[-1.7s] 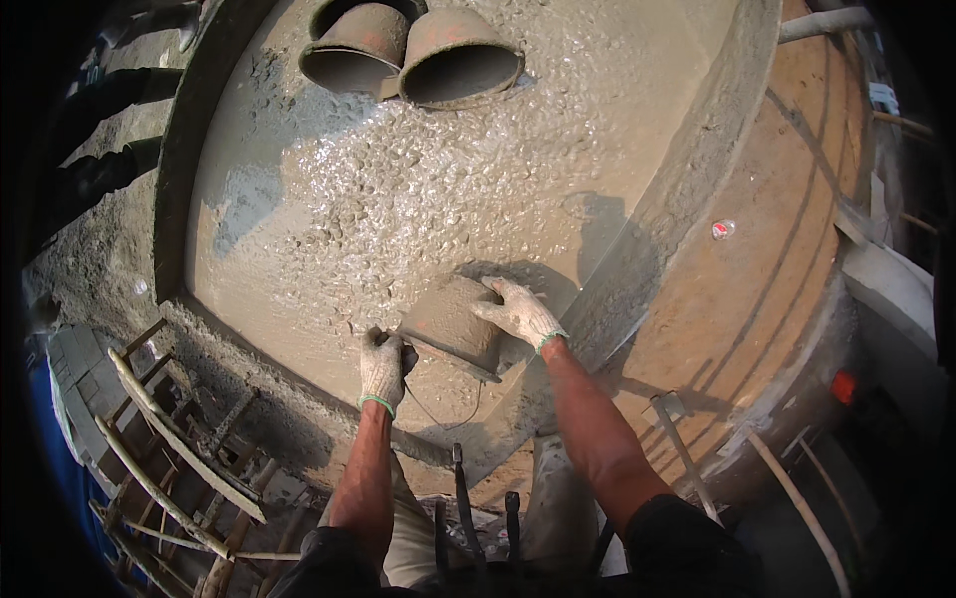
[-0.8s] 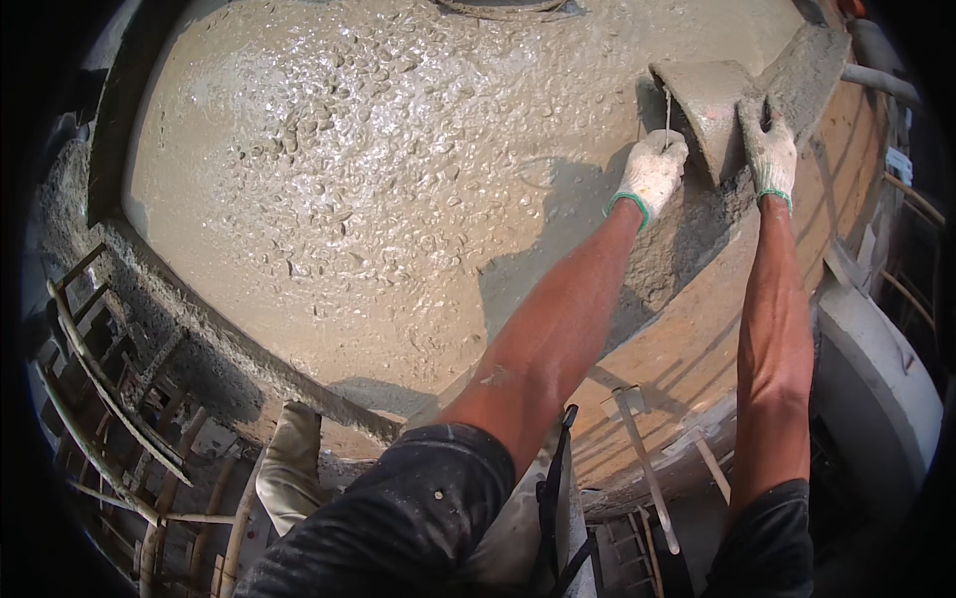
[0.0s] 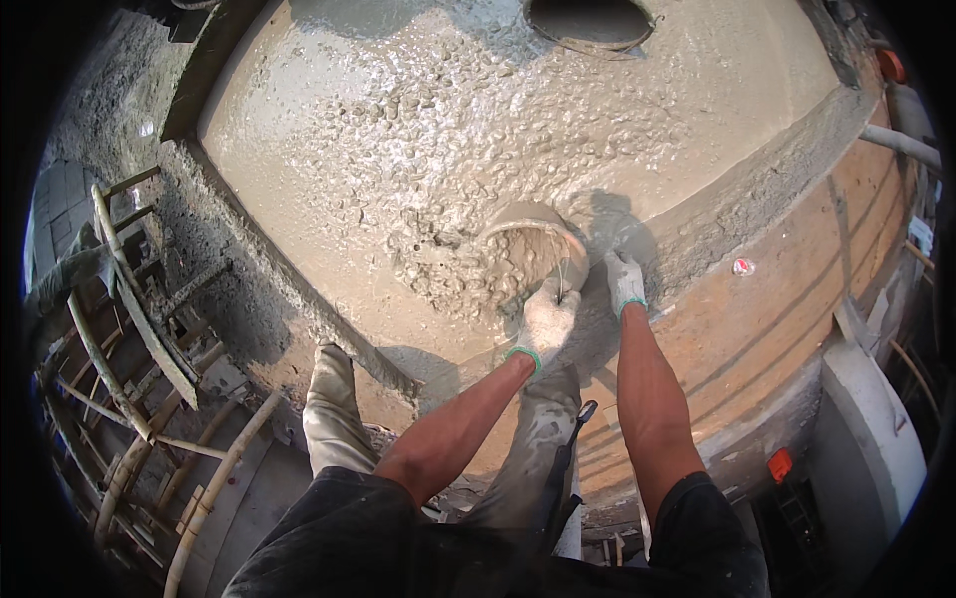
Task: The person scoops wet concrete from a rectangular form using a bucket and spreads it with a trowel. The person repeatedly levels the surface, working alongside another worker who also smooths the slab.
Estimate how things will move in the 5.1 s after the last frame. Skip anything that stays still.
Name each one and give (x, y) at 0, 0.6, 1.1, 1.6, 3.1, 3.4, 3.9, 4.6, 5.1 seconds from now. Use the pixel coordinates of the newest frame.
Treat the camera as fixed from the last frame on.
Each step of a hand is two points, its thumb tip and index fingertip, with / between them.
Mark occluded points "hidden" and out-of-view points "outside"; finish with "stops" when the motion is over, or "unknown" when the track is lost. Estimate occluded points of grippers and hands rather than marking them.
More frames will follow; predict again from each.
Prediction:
cement-coated bucket with wire handle: (530, 257) (384, 346) (136, 431) (146, 380) hidden hidden hidden hidden hidden
cement-coated bucket with wire handle: (589, 21) (589, 21) (589, 21) (589, 21) (541, 196) (580, 201) (632, 120) (449, 266) (289, 389)
left hand: (572, 297)/(564, 293) (389, 366)/(398, 348) (140, 443)/(137, 435) (139, 403)/(126, 393) (554, 235)/(527, 218) (608, 230)/(597, 240) (574, 143)/(581, 165) (426, 308)/(434, 317) (259, 398)/(279, 404)
right hand: (610, 249)/(611, 251) (607, 443)/(614, 432) (460, 323)/(469, 309) (520, 384)/(533, 370) (582, 217)/(580, 222) (624, 209)/(625, 210) (650, 107)/(679, 111) (499, 243)/(513, 236) (593, 403)/(602, 396)

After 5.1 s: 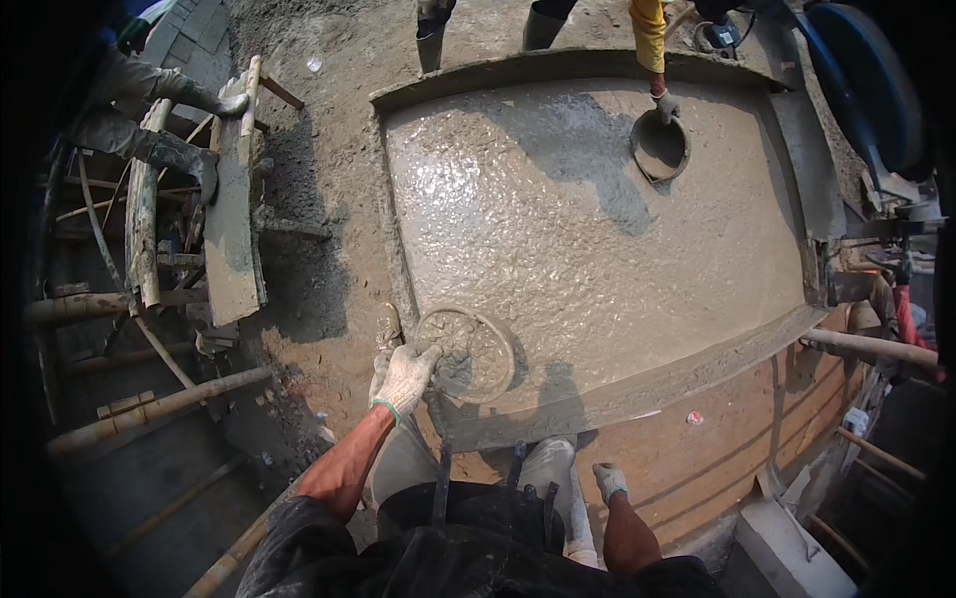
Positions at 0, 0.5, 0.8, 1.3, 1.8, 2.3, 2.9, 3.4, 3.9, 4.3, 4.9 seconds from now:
cement-coated bucket with wire handle: (463, 356) (219, 294) (210, 276) (208, 276) (171, 227) hidden hidden hidden hidden hidden hidden
left hand: (439, 349)/(438, 364) (185, 273)/(189, 293) (190, 251)/(191, 257) (225, 315)/(206, 308) (358, 407)/(355, 399) (349, 396)/(351, 389) (390, 479)/(391, 481) (377, 445)/(375, 423) (331, 510)/(332, 505) (356, 472)/(358, 460) (454, 537)/(446, 532)
right hand: (593, 464)/(594, 465) (564, 392)/(566, 384) (568, 454)/(575, 449) (550, 396)/(556, 377) (621, 432)/(616, 428) (555, 508)/(560, 504) (610, 524)/(617, 514) unknown

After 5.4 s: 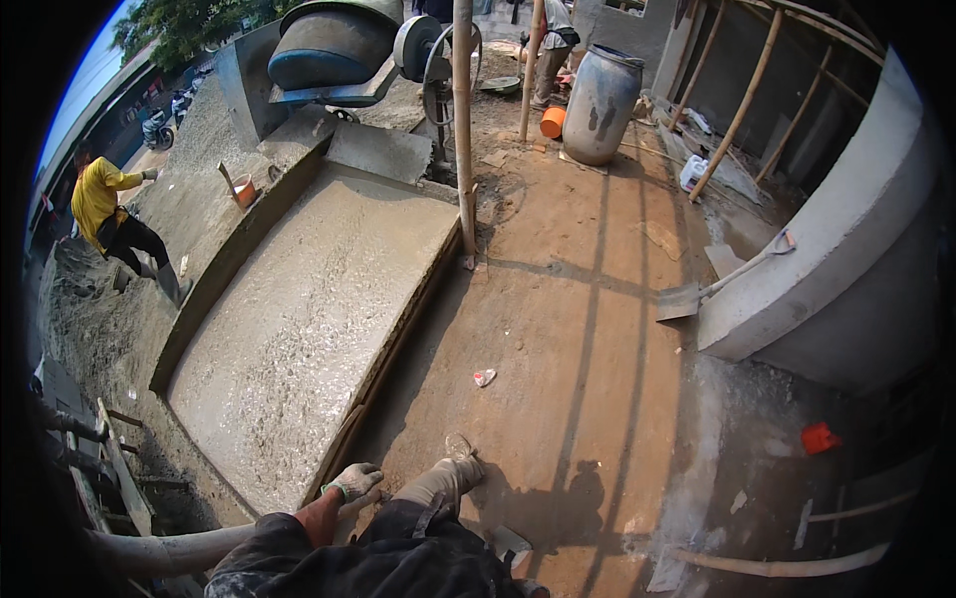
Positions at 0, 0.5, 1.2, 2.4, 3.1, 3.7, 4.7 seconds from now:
hoe with wooden handle: (517, 559) (521, 538) (541, 364) (409, 239) (387, 288) (345, 316) (404, 238)
left hand: (380, 476)/(378, 471) (398, 382)/(394, 381) (441, 360)/(445, 367) (422, 270)/(412, 282) (365, 339)/(365, 341) (355, 363)/(352, 366) (414, 252)/(419, 254)
right hand: (504, 579)/(508, 584) (515, 553)/(518, 558) (565, 408)/(568, 408) (402, 263)/(405, 267) (389, 313)/(389, 315) (343, 354)/(347, 355) (410, 251)/(414, 252)

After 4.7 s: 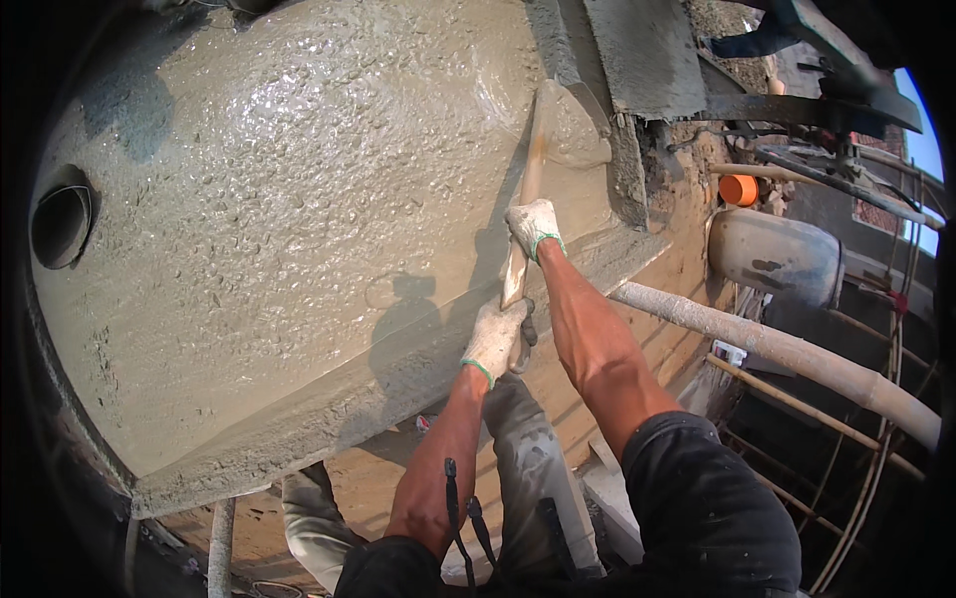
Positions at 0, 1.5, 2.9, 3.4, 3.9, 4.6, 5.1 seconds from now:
hoe with wooden handle: (527, 202) (477, 120) (222, 429) (508, 232) (485, 261) (200, 430) (459, 366)
left hand: (527, 302)/(528, 308) (521, 255)/(509, 241) outside (493, 430)/(486, 406) (421, 400)/(423, 392) unknown
right hand: (509, 214)/(512, 222) (464, 149)/(474, 155) (178, 516)/(184, 521) (475, 289)/(478, 296) (433, 288)/(437, 295) (164, 542)/(168, 542) (454, 591)/(439, 595)

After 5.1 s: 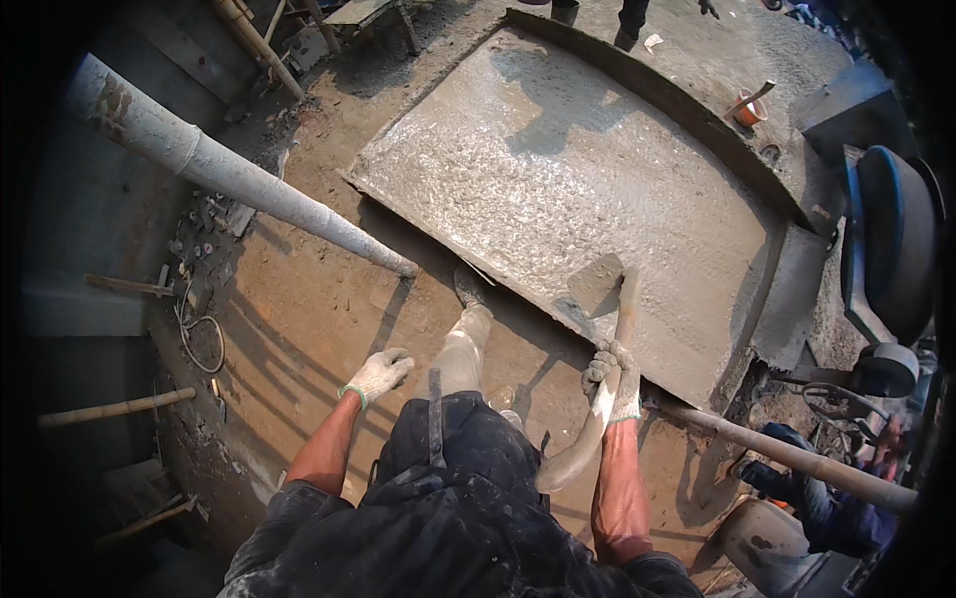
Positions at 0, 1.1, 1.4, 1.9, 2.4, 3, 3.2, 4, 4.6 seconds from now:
hoe with wooden handle: (617, 359) (534, 535) (542, 507) (541, 441) (549, 448) stops
left hand: (409, 368)/(402, 358) (327, 471)/(324, 460) (351, 574)/(349, 569) (346, 487)/(349, 481) (335, 425)/(340, 424) (226, 364)/(229, 364) (242, 358)/(248, 355) (243, 197)/(247, 198) (267, 182)/(268, 187)
right hand: (616, 347)/(605, 345) (533, 527)/(531, 531) (535, 510)/(536, 513) (571, 452)/(582, 445) (352, 293)/(377, 257) (188, 94)/(222, 41) (193, 94)/(220, 64) (176, 142)/(215, 120) (170, 78)/(159, 74)

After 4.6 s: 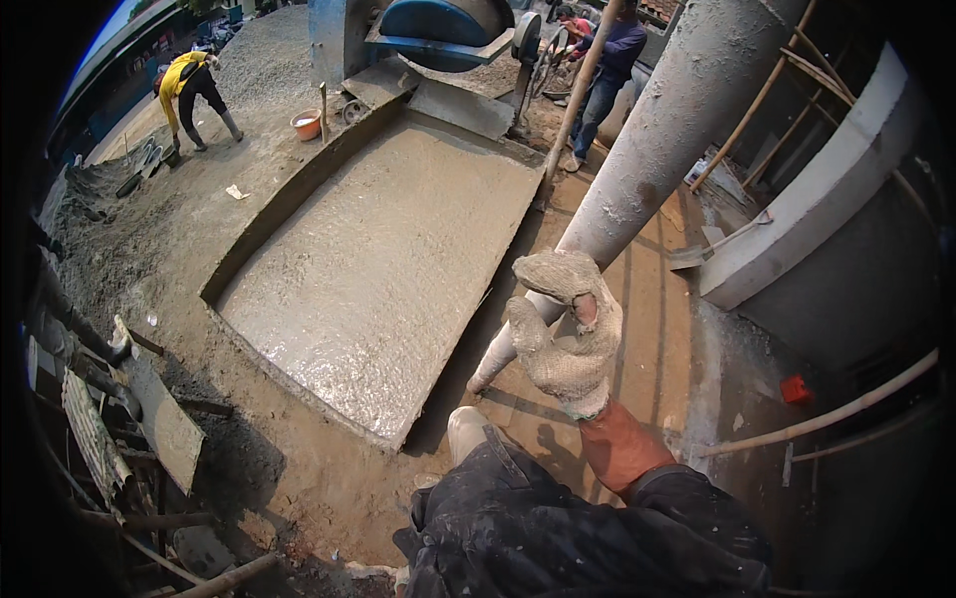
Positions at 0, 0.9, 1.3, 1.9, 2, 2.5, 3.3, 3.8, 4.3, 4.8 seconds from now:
cement-coated ribbed bucket with wire handle: hidden hidden hidden hidden hidden hidden (334, 274) (340, 280) (410, 290) (471, 219)
left hand: (412, 545)/(415, 546) (378, 534)/(379, 537) (355, 530)/(360, 532) (325, 436)/(328, 439) (319, 439)/(322, 442) (322, 469)/(328, 473) (358, 298)/(337, 298) (356, 289)/(351, 288) (439, 281)/(442, 280) (463, 239)/(471, 246)
right hand: (499, 302)/(520, 269) (269, 353)/(268, 345) (596, 478)/(604, 477) (422, 314)/(423, 316) (409, 279)/(412, 281) (471, 372)/(476, 375) (439, 317)/(442, 322) (405, 335)/(409, 341) (445, 288)/(443, 302) (492, 226)/(495, 213)

